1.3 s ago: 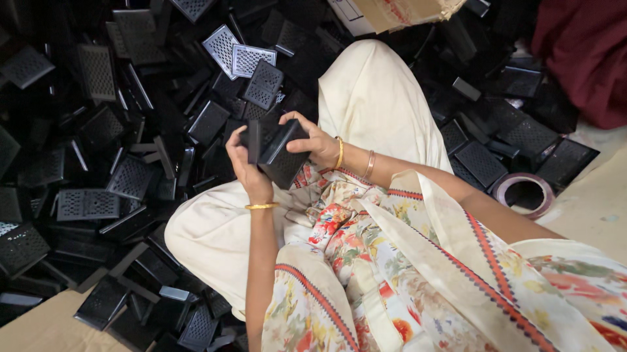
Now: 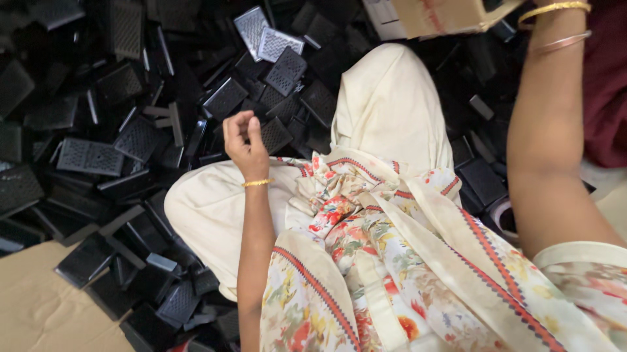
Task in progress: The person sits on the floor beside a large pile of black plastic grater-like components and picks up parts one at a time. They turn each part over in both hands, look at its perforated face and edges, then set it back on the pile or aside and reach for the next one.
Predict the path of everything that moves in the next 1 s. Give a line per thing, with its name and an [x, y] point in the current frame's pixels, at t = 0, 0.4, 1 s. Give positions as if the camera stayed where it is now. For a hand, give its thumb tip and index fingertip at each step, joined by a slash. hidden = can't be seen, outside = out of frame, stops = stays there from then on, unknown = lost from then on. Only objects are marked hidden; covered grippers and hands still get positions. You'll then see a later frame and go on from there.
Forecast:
left hand: [253, 118]/[252, 116] [266, 121]/[254, 112] [258, 111]/[219, 94]

